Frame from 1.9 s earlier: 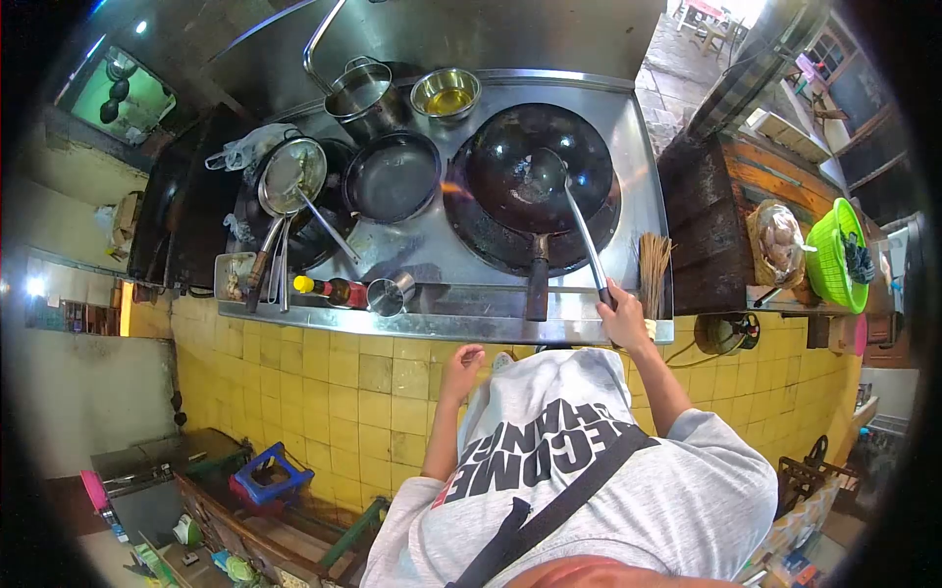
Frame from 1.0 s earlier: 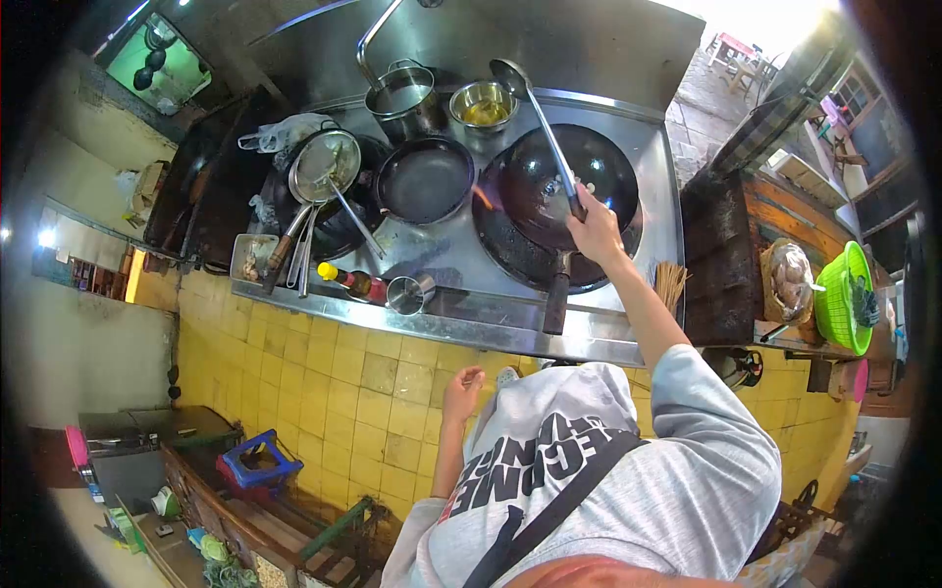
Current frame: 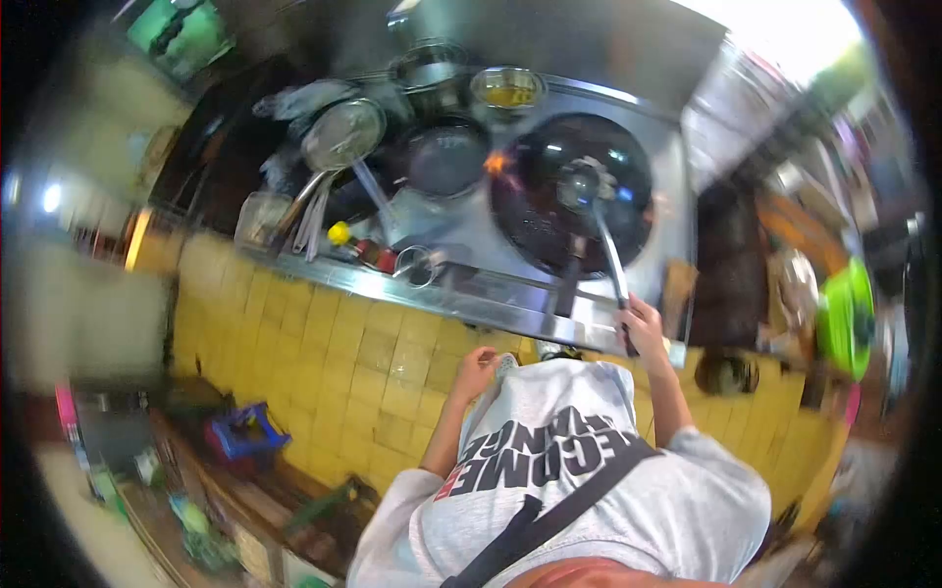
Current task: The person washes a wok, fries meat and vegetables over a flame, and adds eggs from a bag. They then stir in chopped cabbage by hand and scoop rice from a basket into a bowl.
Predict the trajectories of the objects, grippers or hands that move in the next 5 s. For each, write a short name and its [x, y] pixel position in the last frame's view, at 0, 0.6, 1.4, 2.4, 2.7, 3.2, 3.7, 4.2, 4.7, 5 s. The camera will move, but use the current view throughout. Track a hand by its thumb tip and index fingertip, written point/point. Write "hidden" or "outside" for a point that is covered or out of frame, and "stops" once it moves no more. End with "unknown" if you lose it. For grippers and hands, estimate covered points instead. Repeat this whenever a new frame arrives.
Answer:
long steel ladle: [606, 245] [543, 108] hidden [647, 232] [640, 250] [627, 258] [606, 255] [627, 254] [629, 239] [650, 214]
left hand: [502, 360]/[498, 356] [474, 388]/[471, 386] [477, 366]/[470, 362] [510, 365]/[501, 354] [505, 366]/[498, 354] [499, 381]/[493, 369] [511, 374]/[507, 363] [541, 371]/[538, 359] [546, 372]/[539, 359] [548, 376]/[539, 367]
right hand: [622, 315]/[618, 303] [565, 160]/[567, 146] [632, 266]/[633, 245] [651, 286]/[660, 266] [643, 305]/[655, 282] [628, 335]/[643, 313] [620, 331]/[633, 304] [627, 323]/[643, 302] [638, 302]/[648, 280] [649, 279]/[659, 260]

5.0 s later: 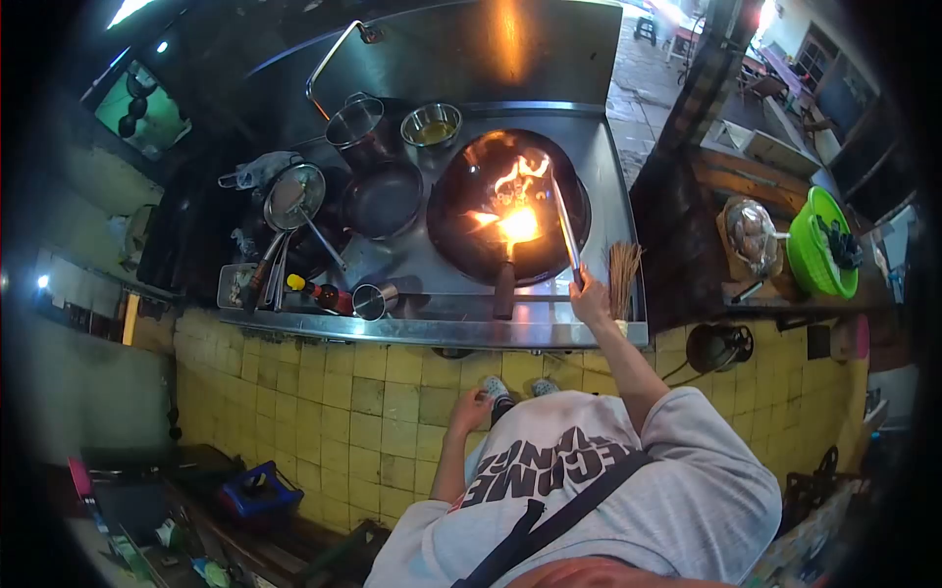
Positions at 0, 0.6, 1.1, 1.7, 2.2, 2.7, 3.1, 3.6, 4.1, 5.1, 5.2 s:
long steel ladle: [564, 220] [574, 213] [528, 229] [529, 238] [547, 236] [560, 213] [553, 216] [513, 235] [474, 133] [546, 228] [536, 231]
left hand: [494, 395]/[486, 388] [545, 401]/[536, 392] [470, 468]/[464, 469] [440, 404]/[445, 405] [464, 389]/[468, 390] [463, 367]/[466, 372] [449, 429]/[448, 432] [451, 398]/[453, 402] [456, 443]/[456, 446] [433, 400]/[437, 401] [443, 415]/[441, 414]
right hand: [573, 284]/[584, 264] [597, 284]/[600, 259] [575, 291]/[570, 264] [567, 305]/[572, 283] [572, 300]/[579, 284] [589, 280]/[597, 258] [584, 282]/[590, 263] [555, 277]/[548, 270] [510, 192]/[511, 164] [568, 307]/[577, 286] [563, 311]/[572, 288]

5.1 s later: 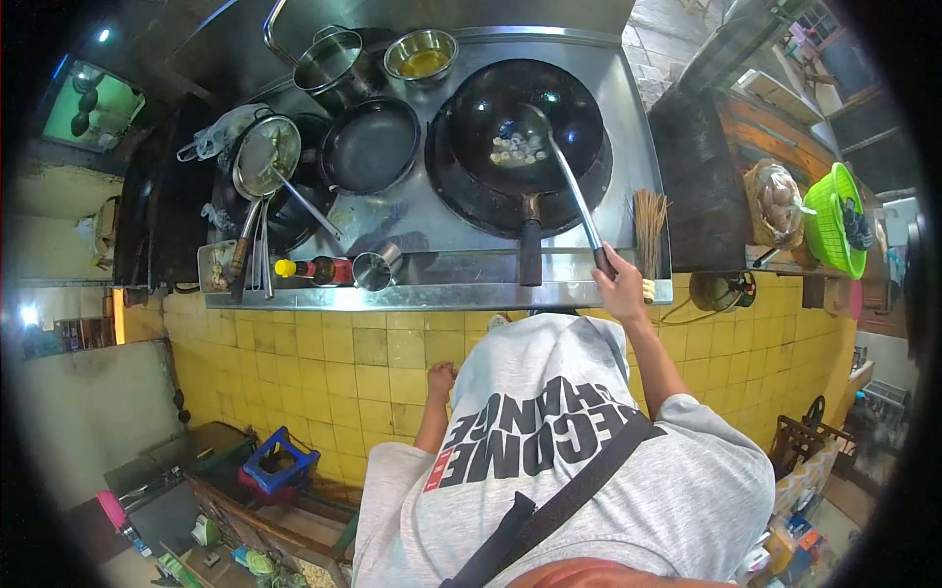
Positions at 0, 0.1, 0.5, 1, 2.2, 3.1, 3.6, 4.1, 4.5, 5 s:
long steel ladle: [571, 182] [561, 188] [571, 177] [562, 192] [547, 176] [584, 191] hidden hidden hidden hidden
left hand: [446, 361]/[450, 361] [457, 374]/[455, 372] [455, 371]/[455, 372] [455, 373]/[460, 376] [457, 370]/[458, 370] [506, 375]/[506, 375] [468, 446]/[472, 440] [586, 565]/[583, 560] outside outside
right hand: [596, 273]/[604, 249] [593, 280]/[601, 253] [601, 259]/[604, 228] [611, 275]/[610, 243] [580, 258]/[579, 239] [607, 258]/[607, 245] [364, 228]/[346, 211] outside outside outside

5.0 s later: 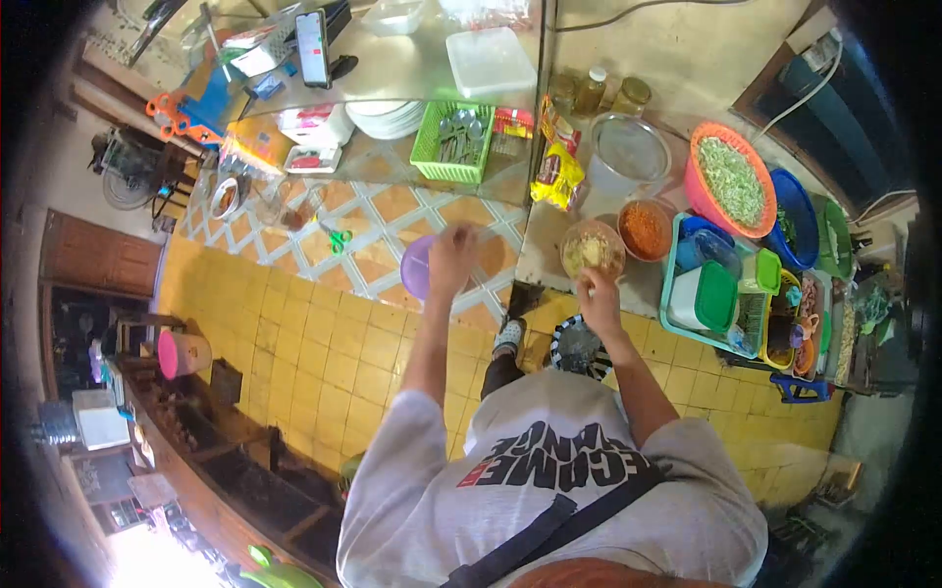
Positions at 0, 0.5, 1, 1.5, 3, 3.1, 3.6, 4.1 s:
metal spoon: [592, 268] [634, 329] [627, 325] [620, 321] [666, 244] stops
metal spoon: hidden hidden hidden [413, 109] [595, 270] [600, 275] [603, 252] [594, 245]
left hand: [473, 233]/[470, 232] [462, 128]/[455, 128] [469, 136]/[467, 133] [418, 124]/[413, 125] [593, 276]/[594, 281] [598, 283]/[601, 283] [577, 283]/[562, 243] [574, 291]/[569, 245]
right hand: [579, 283]/[582, 271] [616, 359]/[620, 350] [619, 386]/[625, 379] [617, 337]/[623, 329] [602, 302]/[598, 305] [607, 301]/[602, 300] [605, 269]/[607, 268] [592, 270]/[597, 268]

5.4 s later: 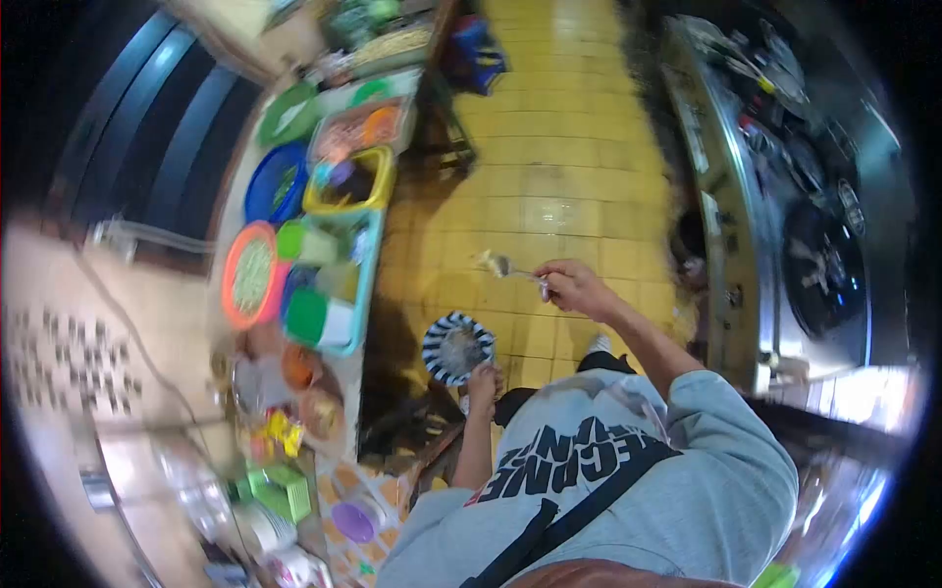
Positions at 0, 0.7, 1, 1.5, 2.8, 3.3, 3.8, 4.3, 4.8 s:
metal spoon: [515, 270] [831, 251] [784, 224] [644, 174] [321, 420] hidden hidden hidden hidden
left hand: [492, 366]/[489, 364] [568, 258]/[565, 263] [624, 178]/[620, 177] [650, 211]/[653, 212] [327, 426]/[333, 430] [355, 419]/[360, 416] [362, 428]/[367, 428] [321, 466]/[326, 466] [328, 463]/[330, 462]
right hand: [547, 282]/[534, 287] [825, 254]/[826, 258] [826, 265]/[830, 268] [679, 181]/[676, 184] [477, 174]/[476, 168] [386, 143]/[377, 135] [356, 133]/[355, 139] [390, 103]/[388, 103] [439, 100]/[438, 98]

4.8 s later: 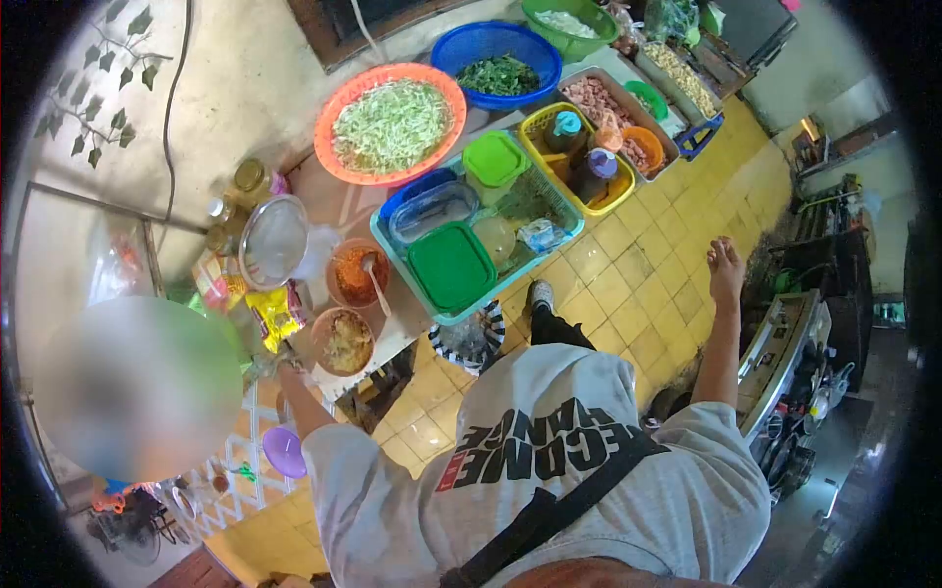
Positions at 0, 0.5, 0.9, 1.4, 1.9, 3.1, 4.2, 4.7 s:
long steel ladle: [754, 525] [754, 525] [754, 525] [754, 525] [754, 525] [724, 535] [702, 512] [702, 512]
small steel cup: [780, 438] [780, 438] [780, 438] [780, 438] [780, 438] [786, 444] [761, 475] [755, 470]
handful of meat pieces: [720, 250] [692, 204] [725, 211] [756, 387] [733, 530] hidden hidden hidden
left hand: [294, 356]/[293, 353] [351, 378]/[358, 381] [341, 396]/[368, 381] [459, 365]/[467, 376] [606, 338]/[602, 345] [767, 418]/[774, 410] [755, 435]/[753, 432] [748, 433]/[748, 430]
right hand: [720, 243]/[717, 237] [693, 205]/[688, 198] [730, 207]/[728, 207] [758, 385]/[757, 383] [736, 531]/[736, 530] [705, 549]/[704, 550] outside outside

